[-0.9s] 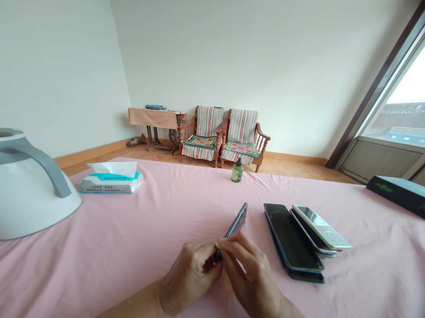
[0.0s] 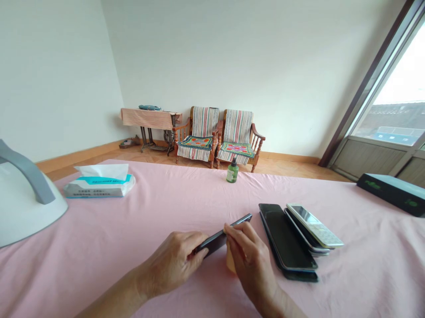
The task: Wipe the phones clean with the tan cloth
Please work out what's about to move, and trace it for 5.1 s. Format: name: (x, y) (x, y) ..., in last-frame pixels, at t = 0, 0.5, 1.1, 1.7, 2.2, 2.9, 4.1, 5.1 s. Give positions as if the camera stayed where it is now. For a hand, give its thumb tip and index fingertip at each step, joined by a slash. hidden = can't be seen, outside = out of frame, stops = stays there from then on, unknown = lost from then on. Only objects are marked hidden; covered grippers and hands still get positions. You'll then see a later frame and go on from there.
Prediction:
dark smartphone with two round camera lenses: (218, 238) (210, 234) (215, 234) (212, 232) (213, 230) (210, 231) (215, 237) (197, 251)
tan cloth: (230, 259) (240, 254) (224, 266) (238, 243) (238, 256) (232, 256) (230, 255) (220, 286)
left hand: (206, 249)/(213, 253) (194, 237)/(200, 238) (206, 236)/(208, 242) (198, 230)/(200, 233) (198, 229)/(202, 233) (204, 236)/(204, 236) (209, 242)/(208, 243) (202, 222)/(201, 224)
right hand: (234, 236)/(222, 228) (242, 227)/(233, 224) (229, 241)/(215, 233) (241, 221)/(234, 219) (239, 229)/(232, 230) (235, 232)/(226, 229) (240, 239)/(232, 233) (217, 251)/(213, 256)

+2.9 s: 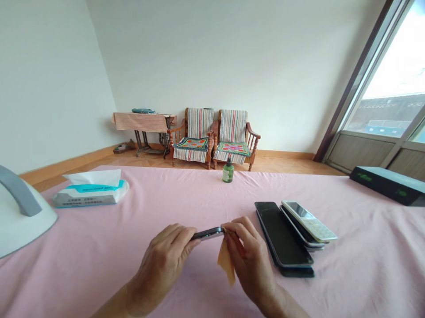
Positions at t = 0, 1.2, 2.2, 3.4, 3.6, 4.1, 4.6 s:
dark smartphone with two round camera lenses: (205, 234) (209, 240) (193, 255) (201, 234) (214, 241) stops
tan cloth: (226, 259) (224, 258) (216, 289) (233, 257) (241, 240) (232, 244) (230, 243)
left hand: (198, 239)/(198, 239) (203, 245)/(203, 247) (197, 225)/(196, 227) (199, 246)/(208, 241) (208, 255)/(219, 243) (210, 257)/(216, 255) (209, 256)/(216, 253)
right hand: (230, 234)/(220, 231) (234, 240)/(225, 236) (213, 254)/(209, 259) (233, 228)/(228, 230) (245, 219)/(239, 217) (237, 229)/(227, 225) (239, 227)/(227, 222)

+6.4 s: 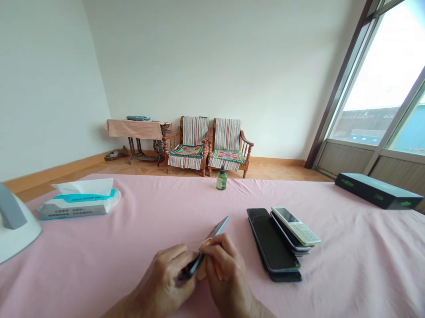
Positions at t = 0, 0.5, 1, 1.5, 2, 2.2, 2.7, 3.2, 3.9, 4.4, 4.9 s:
dark smartphone with two round camera lenses: (203, 250) (204, 246) (202, 248) (201, 245) (203, 247) (200, 249) (199, 247) (198, 249) (206, 236) (199, 247) (200, 247)
tan cloth: (203, 268) (208, 251) (221, 241) (209, 244) (219, 235) (203, 258) (202, 257) (201, 262) (199, 263) (203, 259) (205, 260)
right hand: (212, 255)/(198, 253) (218, 242)/(205, 239) (227, 223)/(218, 219) (219, 234)/(206, 231) (226, 223)/(216, 219) (214, 244)/(201, 240) (211, 247)/(197, 243) (211, 249)/(196, 245) (207, 254)/(192, 250) (211, 247)/(197, 245) (215, 243)/(201, 240)

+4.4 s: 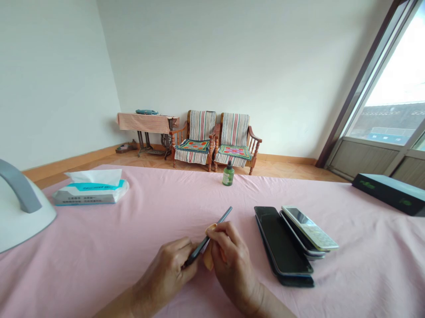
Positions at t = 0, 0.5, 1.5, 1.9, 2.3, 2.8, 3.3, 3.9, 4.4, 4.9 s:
dark smartphone with two round camera lenses: (204, 242) (205, 243) (213, 244) (213, 232) (212, 233) (204, 242) (208, 238) (212, 233) (174, 230) (193, 239)
tan cloth: (209, 255) (211, 257) (234, 235) (204, 259) (203, 248) (208, 259) (217, 249) (194, 251) (209, 238) (213, 240)
left hand: (198, 255)/(198, 268) (196, 256)/(198, 269) (200, 259)/(201, 273) (203, 257)/(202, 267) (204, 256)/(206, 264) (203, 258)/(204, 268) (203, 253)/(202, 264) (202, 256)/(202, 266) (178, 234)/(175, 239) (191, 248)/(195, 237)
right hand: (217, 244)/(202, 241) (221, 240)/(206, 236) (240, 219)/(231, 215) (213, 250)/(198, 244) (211, 253)/(196, 247) (215, 246)/(201, 245) (223, 237)/(213, 234) (204, 264)/(190, 255) (217, 248)/(205, 242) (222, 251)/(209, 243)

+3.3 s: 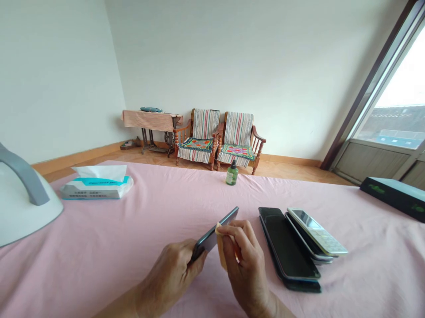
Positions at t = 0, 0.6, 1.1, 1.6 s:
dark smartphone with two round camera lenses: (211, 237) (215, 232) (179, 228) (197, 237)
tan cloth: (221, 249) (199, 250) (213, 237) (218, 239)
left hand: (206, 252)/(205, 263) (205, 254)/(206, 265) (182, 231)/(179, 237) (195, 246)/(199, 236)
right hand: (227, 237)/(218, 233) (208, 264)/(194, 254) (221, 247)/(209, 241) (227, 251)/(215, 243)

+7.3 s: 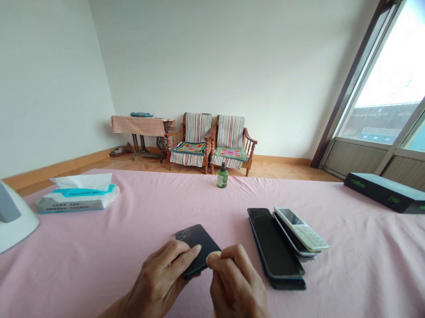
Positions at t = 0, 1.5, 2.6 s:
dark smartphone with two round camera lenses: (199, 246) (203, 248) (208, 247)
tan cloth: (212, 258) (196, 272) (215, 284)
left hand: (189, 265)/(203, 250) (195, 270)/(204, 251) (213, 297)/(205, 297)
right hand: (224, 266)/(209, 261) (197, 285)/(183, 283) (220, 259)/(207, 259)

